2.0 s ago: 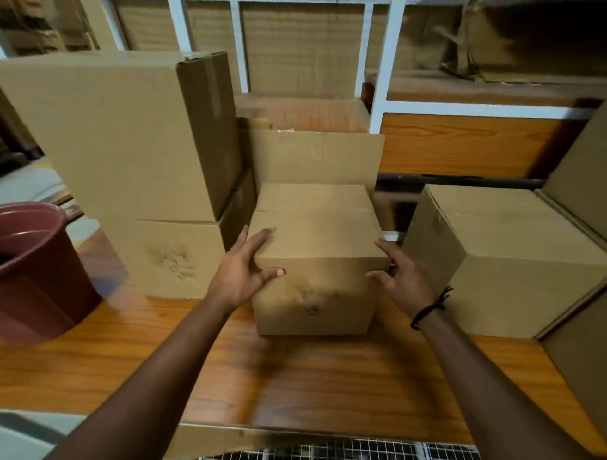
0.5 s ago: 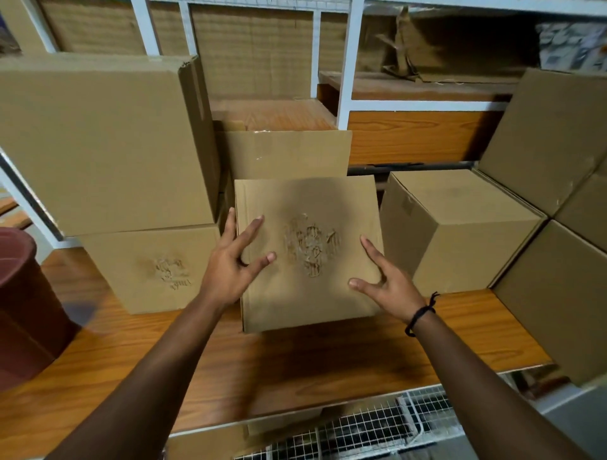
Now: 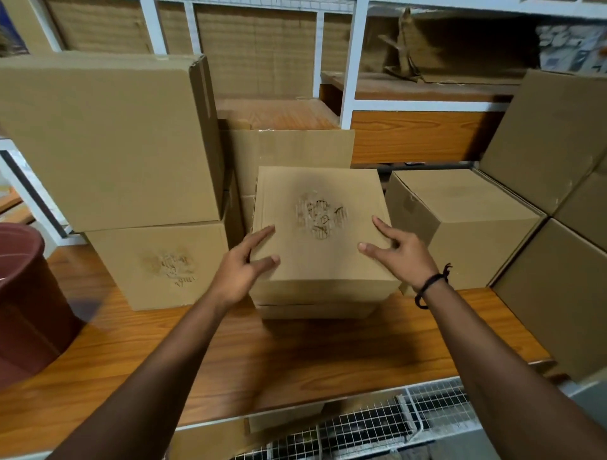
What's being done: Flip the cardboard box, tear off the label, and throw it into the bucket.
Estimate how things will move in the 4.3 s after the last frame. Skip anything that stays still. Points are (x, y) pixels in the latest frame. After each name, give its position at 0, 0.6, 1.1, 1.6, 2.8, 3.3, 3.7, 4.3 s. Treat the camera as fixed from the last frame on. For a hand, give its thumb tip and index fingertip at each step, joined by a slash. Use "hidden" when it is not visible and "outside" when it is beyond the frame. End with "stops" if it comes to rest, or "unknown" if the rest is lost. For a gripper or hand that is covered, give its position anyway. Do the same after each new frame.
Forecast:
cardboard box with scuffed patch: (321, 242) (327, 266) (328, 265) (326, 262) (343, 265) (344, 266) (343, 264) (341, 261)
left hand: (280, 258)/(275, 226) (290, 251)/(287, 227) (283, 315)/(282, 274) (279, 307)/(284, 278) (303, 225)/(297, 212) (289, 222)/(295, 222) (305, 268)/(300, 240) (295, 293)/(294, 253)
right hand: (360, 244)/(373, 215) (371, 235)/(372, 223) (366, 300)/(372, 266) (362, 318)/(367, 276) (385, 232)/(382, 213) (393, 226)/(386, 220) (383, 270)/(388, 236) (376, 291)/(393, 250)

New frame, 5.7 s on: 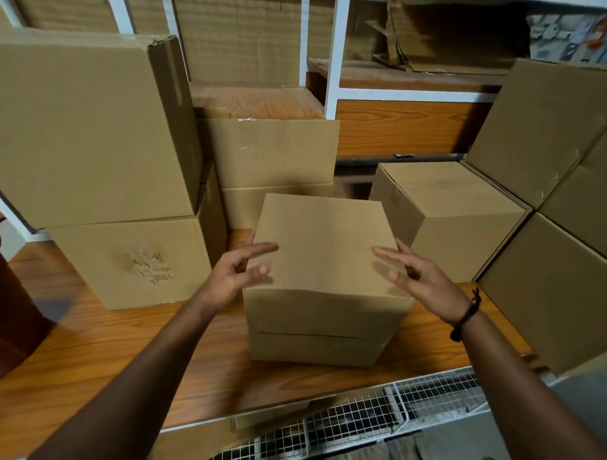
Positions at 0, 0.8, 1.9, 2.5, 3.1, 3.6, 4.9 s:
cardboard box with scuffed patch: (324, 279) (321, 271) (325, 270) (321, 275) (320, 278) (309, 277) (301, 273)
left hand: (269, 265)/(278, 249) (271, 317)/(268, 269) (278, 222)/(280, 204) (267, 250)/(279, 235) (281, 327)/(256, 273) (284, 278)/(269, 218) (270, 290)/(268, 249)
right hand: (389, 271)/(374, 249) (356, 321)/(371, 276) (366, 221)/(371, 207) (330, 264)/(333, 235) (296, 305)/(289, 245) (315, 277)/(309, 222) (347, 296)/(372, 248)

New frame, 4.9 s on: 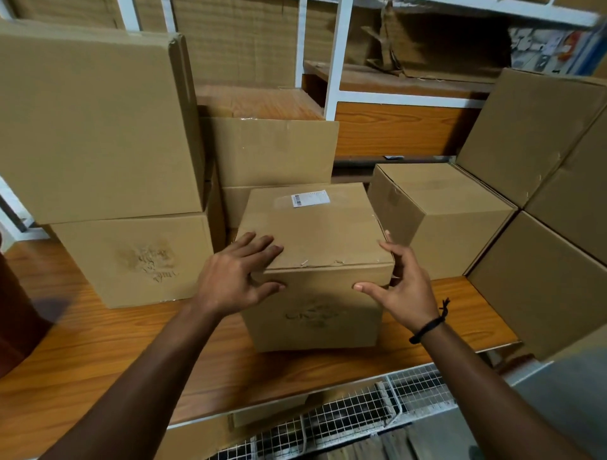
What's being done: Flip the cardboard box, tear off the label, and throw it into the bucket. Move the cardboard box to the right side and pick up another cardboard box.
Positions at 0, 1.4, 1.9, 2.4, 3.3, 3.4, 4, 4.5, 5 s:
cardboard box with scuffed patch: (313, 267) (322, 266) (322, 267) (320, 267) (326, 266) stops
taped barcode label with blue back: (310, 198) (322, 206) (322, 202) (328, 193) (266, 205) (245, 218) (7, 253) hidden hidden
left hand: (282, 283)/(278, 244) (303, 232)/(295, 214) (302, 232)/(294, 214) (300, 233)/(292, 217) (268, 214)/(264, 206) (249, 229)/(246, 221) outside outside (85, 301)/(74, 270)
right hand: (356, 288)/(378, 242) (354, 199)/(339, 202) (334, 192)/(334, 195) (338, 194)/(338, 187) (287, 219)/(281, 214) (256, 232)/(254, 227) (7, 266)/(14, 253) outside (97, 243)/(99, 237)

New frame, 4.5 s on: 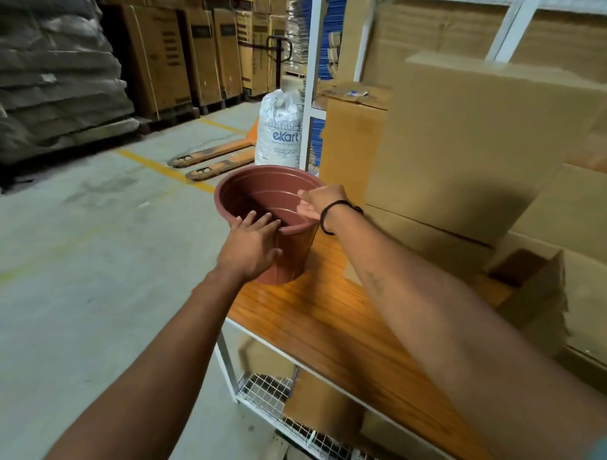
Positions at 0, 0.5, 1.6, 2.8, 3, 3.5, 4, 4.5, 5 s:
cardboard box with scuffed patch: (567, 327) (567, 327) outside outside outside outside outside outside outside
left hand: (280, 247)/(277, 216) (386, 278)/(382, 250) outside/(594, 299) outside (606, 376)/(563, 302) (606, 368)/(587, 328) outside/(572, 305) outside outside
right hand: (298, 195)/(305, 198) (420, 241)/(421, 236) outside outside outside outside outside outside outside

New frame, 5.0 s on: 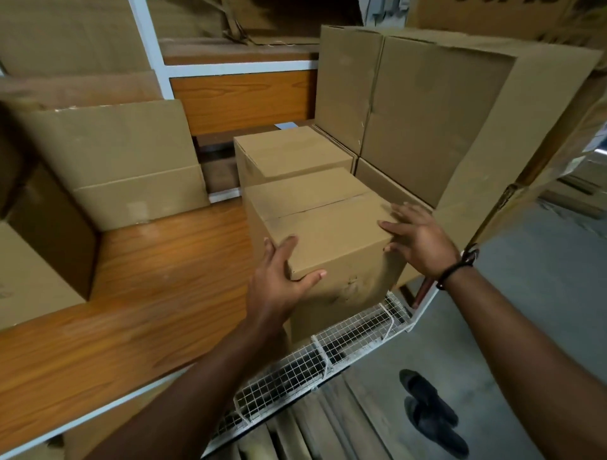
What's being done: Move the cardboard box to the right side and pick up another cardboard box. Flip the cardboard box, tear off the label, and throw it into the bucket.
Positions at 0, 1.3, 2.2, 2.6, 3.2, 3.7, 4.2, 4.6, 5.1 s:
cardboard box with scuffed patch: (324, 247) (355, 234) (337, 229) stops
cardboard box with white label: (11, 156) (11, 156) outside outside (191, 141) (219, 248) (199, 260) (202, 256) (209, 221)
left hand: (326, 271)/(294, 231) (280, 235)/(247, 205) outside outside (33, 232)/outside (153, 323)/(124, 276) (153, 369)/(142, 319) (150, 347)/(131, 303) (95, 245)/(80, 207)
right hand: (390, 251)/(381, 225) (306, 220)/(303, 200) outside outside (124, 209)/(139, 145) (222, 298)/(226, 247) (241, 339)/(226, 274) (222, 303)/(216, 264) (189, 209)/(210, 175)

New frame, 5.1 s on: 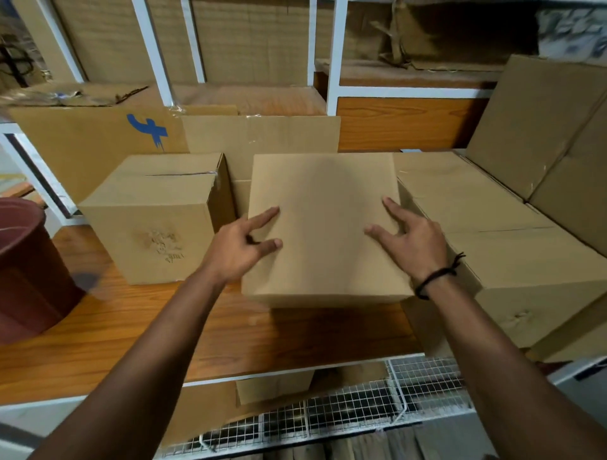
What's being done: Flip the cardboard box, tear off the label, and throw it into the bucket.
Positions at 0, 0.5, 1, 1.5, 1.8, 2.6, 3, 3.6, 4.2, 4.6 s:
cardboard box with white label: (325, 230) (316, 268) (316, 267) (316, 264) (315, 263) (319, 244) (319, 263) (315, 266) (317, 263) (315, 257)
left hand: (279, 239)/(274, 204) (279, 235)/(280, 216) (273, 224)/(273, 214) (283, 268)/(273, 232) (268, 323)/(262, 279) (276, 231)/(267, 194) (283, 218)/(275, 202) (267, 240)/(270, 223) (262, 281)/(253, 239) (267, 300)/(268, 271)
right hand: (366, 226)/(387, 197) (350, 229)/(367, 214) (367, 225)/(369, 218) (360, 280)/(379, 233) (357, 313)/(374, 265) (371, 240)/(379, 197) (363, 224)/(365, 204) (354, 263)/(359, 234) (352, 305)/(375, 252) (351, 312)/(359, 267)

